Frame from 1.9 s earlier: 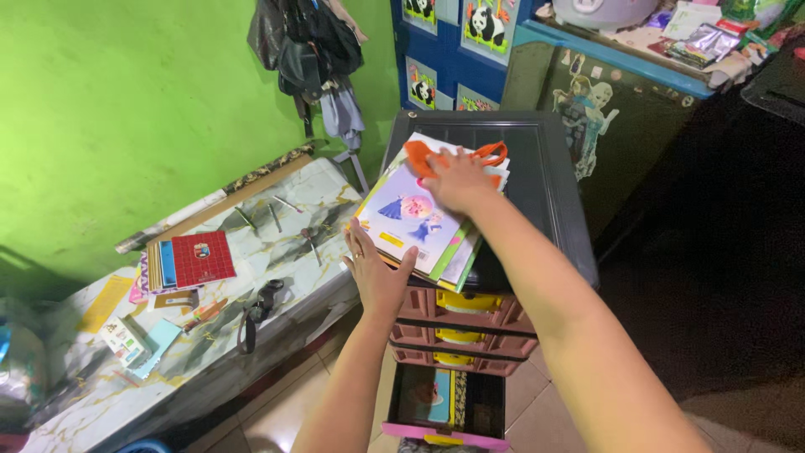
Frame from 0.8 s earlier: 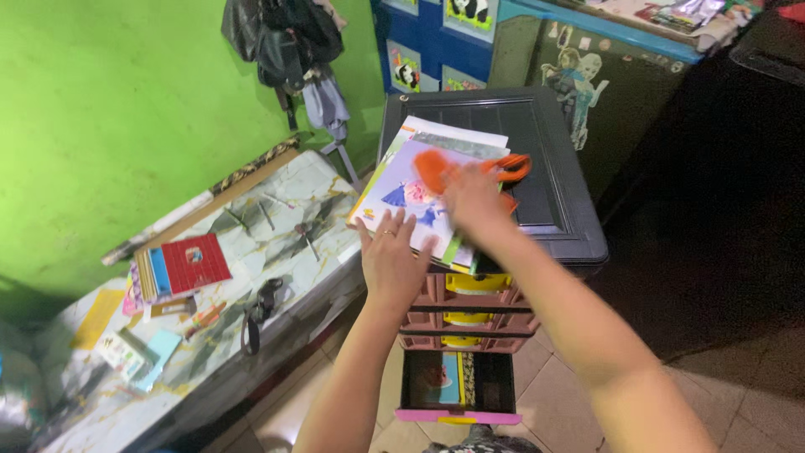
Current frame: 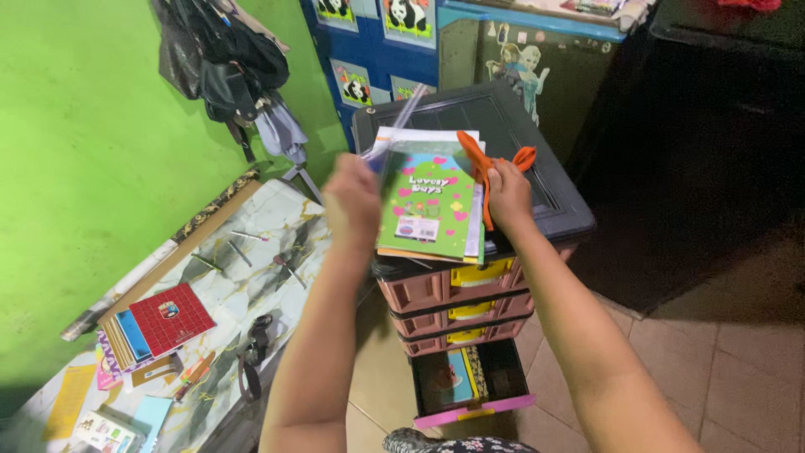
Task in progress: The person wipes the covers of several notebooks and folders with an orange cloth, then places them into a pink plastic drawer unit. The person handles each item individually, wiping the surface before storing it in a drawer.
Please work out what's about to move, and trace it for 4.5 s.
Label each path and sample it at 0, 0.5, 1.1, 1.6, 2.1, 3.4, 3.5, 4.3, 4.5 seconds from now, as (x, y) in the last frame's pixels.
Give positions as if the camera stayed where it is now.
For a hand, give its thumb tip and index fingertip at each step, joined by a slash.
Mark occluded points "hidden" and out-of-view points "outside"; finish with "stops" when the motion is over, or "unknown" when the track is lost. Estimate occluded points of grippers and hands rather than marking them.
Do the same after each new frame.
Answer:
orange cloth: (487, 165) (533, 158) (436, 152) (464, 152) (509, 153) (521, 190) stops
purple Vision Princess notebook: (392, 132) (404, 186) (420, 215) (422, 216) (422, 212) (378, 294) (371, 327) (449, 390) (443, 379)
left hand: (361, 166)/(363, 174) (330, 223)/(345, 218) (382, 251)/(373, 238) (384, 253)/(372, 238) (386, 246)/(371, 234) (366, 388)/(355, 357) (358, 421)/(351, 389) (420, 431)/(418, 423) (422, 422)/(422, 414)
right hand: (490, 168)/(491, 161) (542, 159)/(531, 151) (404, 196)/(395, 170) (431, 189)/(423, 167) (480, 185)/(478, 166) (446, 330)/(435, 286) (432, 361)/(423, 314) (469, 401)/(457, 392) (463, 380)/(454, 377)

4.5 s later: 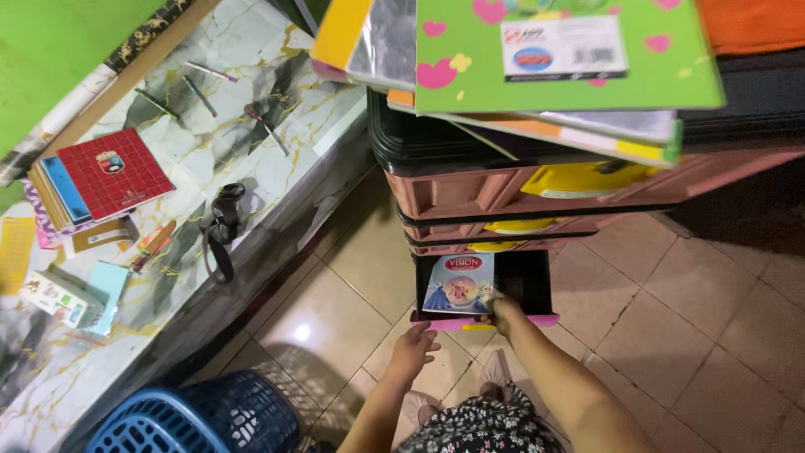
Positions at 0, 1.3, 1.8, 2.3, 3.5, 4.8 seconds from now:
orange cloth: (757, 23) (757, 23) outside (592, 40) outside (477, 18)
purple Vision Princess notebook: (459, 283) (482, 295) stops
green Lovely Days notebook: (563, 38) (563, 38) (563, 38) (563, 38) outside outside
left hand: (432, 332)/(430, 321) (443, 275)/(440, 238) (553, 75)/(471, 1) (538, 102)/outside (679, 98)/(689, 13) (450, 93)/(423, 51)
right hand: (485, 289)/(474, 285) (633, 290)/(618, 258) outside (634, 46)/outside outside (479, 70)/(440, 7)

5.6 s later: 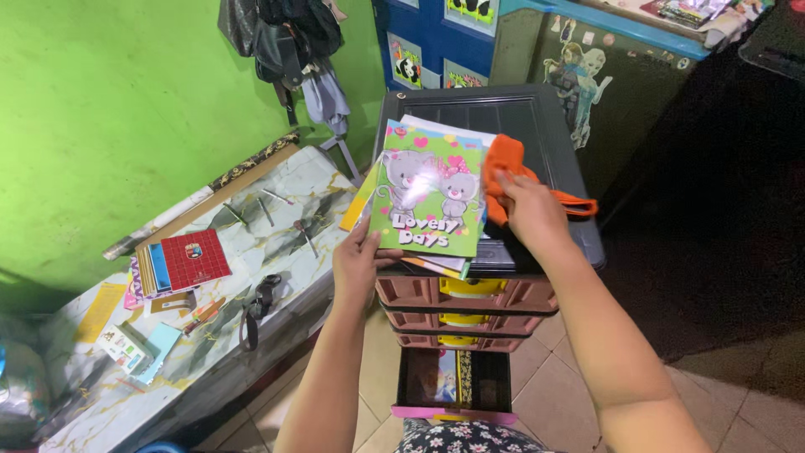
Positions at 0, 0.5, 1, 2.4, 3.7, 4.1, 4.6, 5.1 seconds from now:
orange cloth: (508, 174) (522, 186) (518, 189) (518, 189) (518, 189) (518, 182) (517, 176) (475, 182)
green Lovely Days notebook: (429, 191) (385, 192) (322, 241) (416, 366) (435, 373) stops
left hand: (377, 233)/(372, 214) (356, 265)/(352, 244) (301, 324)/(299, 298) (383, 409)/(384, 400) (373, 337)/(375, 319) (387, 251)/(370, 224) (424, 239)/(386, 197) (422, 240)/(370, 194)
right hand: (500, 200)/(496, 177) (510, 211)/(516, 192) (453, 252)/(452, 236) (430, 382)/(433, 364) (454, 342)/(447, 326) (507, 231)/(507, 198) (486, 189)/(479, 180) (397, 207)/(390, 176)

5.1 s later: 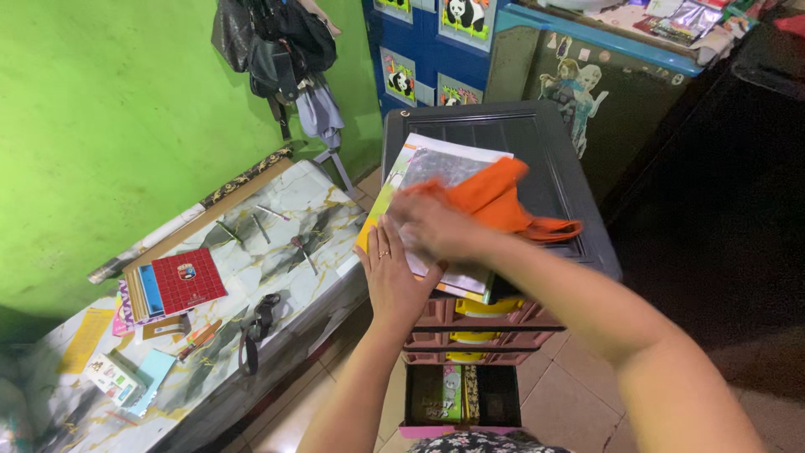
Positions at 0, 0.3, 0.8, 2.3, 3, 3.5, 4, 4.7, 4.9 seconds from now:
orange cloth: (488, 201) (506, 168) (531, 195) (546, 173) (420, 220) (428, 215) (465, 211) (555, 201) (559, 206)
silver plastic-covered notebook: (447, 216) (447, 216) (447, 216) (419, 223) (433, 232) (426, 233) (414, 230) (413, 219) (395, 219)
left hand: (439, 262)/(385, 217) (439, 262)/(377, 218) (443, 265)/(407, 224) (343, 240)/(355, 234) (391, 271)/(388, 255) (390, 273)/(387, 256) (385, 271)/(384, 253) (375, 274)/(376, 257) (369, 288)/(364, 267)
right hand: (410, 228)/(401, 197) (444, 191)/(422, 170) (481, 208)/(474, 185) (546, 185)/(543, 157) (395, 247)/(389, 208) (406, 240)/(401, 210) (430, 235)/(428, 208) (515, 199)/(525, 184) (518, 202)/(527, 188)

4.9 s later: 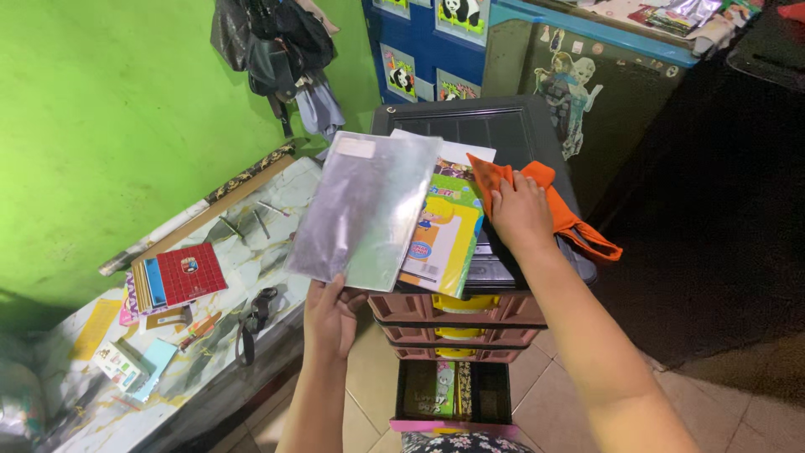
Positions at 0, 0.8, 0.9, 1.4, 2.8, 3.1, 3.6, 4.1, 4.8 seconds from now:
orange cloth: (535, 198) (521, 210) (521, 210) (521, 210) (521, 210) (521, 210) (521, 210) (521, 210) (499, 189)
silver plastic-covered notebook: (365, 210) (320, 254) (308, 272) (346, 391) (425, 384) (421, 380) (428, 391) stops
left hand: (338, 277)/(336, 257) (320, 352)/(310, 325) (304, 376)/(300, 349) outside/(298, 441) (393, 427)/(392, 416) (392, 425)/(391, 412) (378, 414)/(381, 392) (347, 365)/(347, 339) (394, 266)/(359, 237)
right hand: (493, 194)/(504, 180) (382, 322)/(388, 293) (353, 353)/(360, 321) (366, 445)/(362, 438) (435, 395)/(433, 378) (427, 400)/(433, 382) (423, 407)/(423, 389) (467, 361)/(461, 342) (514, 201)/(506, 189)

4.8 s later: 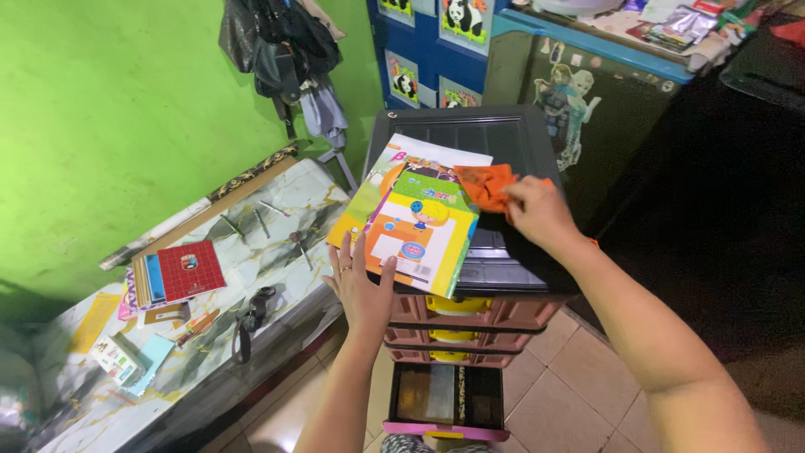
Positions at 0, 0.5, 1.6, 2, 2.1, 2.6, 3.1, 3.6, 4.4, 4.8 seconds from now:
orange cloth: (493, 189) (413, 194) (484, 189) (488, 190) (488, 190) (491, 186) (492, 184) (492, 184) (484, 141) (371, 252)
green, yellow and orange cartoon girl notebook: (421, 232) (421, 232) (412, 222) (410, 209) (409, 182) (418, 219) (419, 229) (414, 217) (405, 232) (412, 228)
left hand: (393, 261)/(360, 234) (385, 257)/(352, 231) (431, 285)/(427, 247) (401, 235)/(401, 216) (377, 213)/(375, 203) (414, 267)/(415, 248) (445, 300)/(427, 265) (409, 248)/(405, 245) (344, 256)/(357, 248) (359, 268)/(362, 251)
right hand: (508, 200)/(500, 189) (413, 211)/(413, 181) (487, 193)/(497, 193) (490, 189)/(499, 190) (492, 187)/(500, 187) (500, 187)/(509, 186) (503, 188)/(514, 187) (509, 182)/(520, 182) (505, 140)/(501, 128) (354, 279)/(344, 235)

